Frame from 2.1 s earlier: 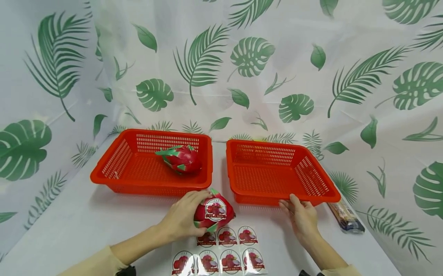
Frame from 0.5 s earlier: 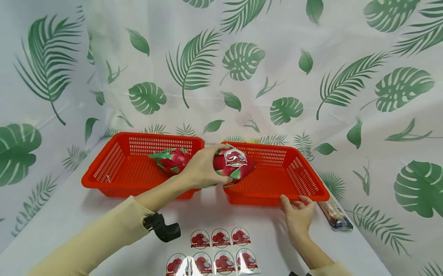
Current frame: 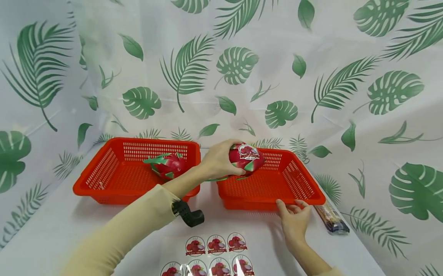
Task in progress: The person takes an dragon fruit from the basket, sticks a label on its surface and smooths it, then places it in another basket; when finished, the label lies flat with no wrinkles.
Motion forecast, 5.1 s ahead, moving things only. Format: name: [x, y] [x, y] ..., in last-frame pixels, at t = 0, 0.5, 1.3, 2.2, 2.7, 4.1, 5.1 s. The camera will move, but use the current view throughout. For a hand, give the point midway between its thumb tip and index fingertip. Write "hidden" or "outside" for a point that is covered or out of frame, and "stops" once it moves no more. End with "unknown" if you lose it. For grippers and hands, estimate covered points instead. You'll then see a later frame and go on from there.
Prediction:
dragon fruit with a label: [244, 160] [250, 156] [260, 157] [256, 171] [257, 178] [253, 178] [253, 178]
left hand: [251, 157] [258, 152] [267, 153] [265, 168] [265, 170] [240, 147] [206, 167]

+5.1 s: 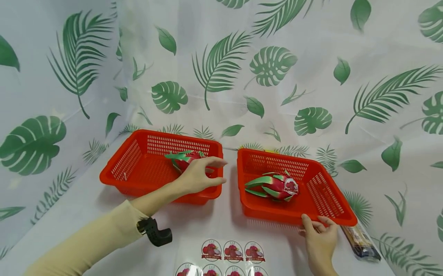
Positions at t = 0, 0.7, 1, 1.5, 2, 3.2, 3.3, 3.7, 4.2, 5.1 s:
left hand: [233, 171] [221, 185] [211, 192] [194, 200] [192, 202] [185, 201] [184, 200] [177, 196] [172, 175] [190, 149]
right hand: [319, 215] [316, 213] [316, 213] [316, 213] [316, 212] [313, 212] [310, 211] [282, 204] [241, 199] [226, 193]

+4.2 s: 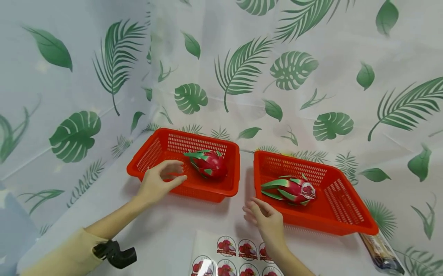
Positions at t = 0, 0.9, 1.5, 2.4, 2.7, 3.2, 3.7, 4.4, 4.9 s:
left hand: [192, 170] [209, 147] [224, 142] [221, 149] [222, 152] [220, 158] [218, 162] stops
right hand: [257, 198] [242, 192] stops

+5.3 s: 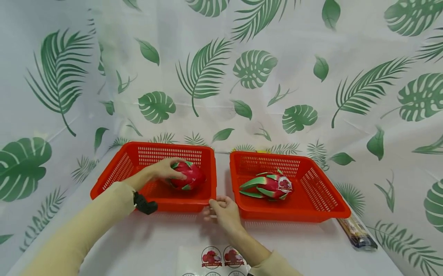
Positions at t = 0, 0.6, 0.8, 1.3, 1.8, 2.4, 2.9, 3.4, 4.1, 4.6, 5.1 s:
dragon fruit without a label: [186, 176] [189, 162] [191, 163] [193, 172] [193, 186] [188, 208] [185, 219] [190, 221] [193, 226] [194, 222] [192, 219]
left hand: [194, 169] [197, 156] [198, 156] [198, 164] [197, 177] [192, 198] [190, 209] [196, 211] [200, 217] [201, 213] [195, 213]
right hand: [219, 198] [219, 198] [219, 198] [219, 197] [218, 196] [220, 199] [221, 199] [220, 207] [233, 209] [242, 212] [246, 215]

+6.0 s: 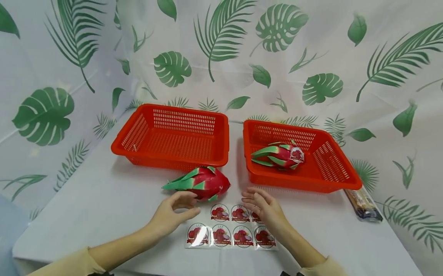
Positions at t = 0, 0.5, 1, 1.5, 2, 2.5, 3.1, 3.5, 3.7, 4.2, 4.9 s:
sheet of round stickers: [231, 225] [231, 225] [231, 225] [234, 225] [242, 229] [241, 232] [239, 235] [246, 237] [243, 238] [242, 233] [233, 230]
round dragon fruit sticker: [219, 212] [219, 212] [219, 212] [223, 213] [230, 218] [230, 220] [229, 218] [237, 220] [238, 221] [234, 219] [232, 213]
left hand: [206, 202] [215, 206] [214, 204] [215, 202] [228, 208] [221, 210] [223, 212] [231, 217] [233, 216] [229, 216] [232, 208]
right hand: [256, 191] [243, 210] [250, 207] [253, 215] [258, 215] [251, 217] [252, 213] [258, 214] [259, 213] [250, 203] [241, 215]

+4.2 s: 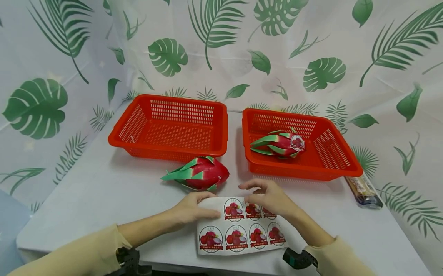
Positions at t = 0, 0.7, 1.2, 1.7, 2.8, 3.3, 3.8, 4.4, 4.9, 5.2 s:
sheet of round stickers: [241, 223] [232, 220] [233, 218] [230, 216] [233, 216] [231, 222] [225, 220] [222, 225] stops
round dragon fruit sticker: [233, 209] [231, 203] [235, 203] [235, 204] [233, 200] [237, 200] [242, 197] [231, 191] [230, 192] [227, 198]
left hand: [228, 207] [231, 199] [235, 195] [234, 191] [232, 198] [226, 205] [215, 206] [226, 202] [233, 190] [234, 191]
right hand: [249, 193] [240, 205] [241, 201] [239, 204] [240, 202] [245, 202] [257, 193] [247, 189] [243, 192] [237, 197]

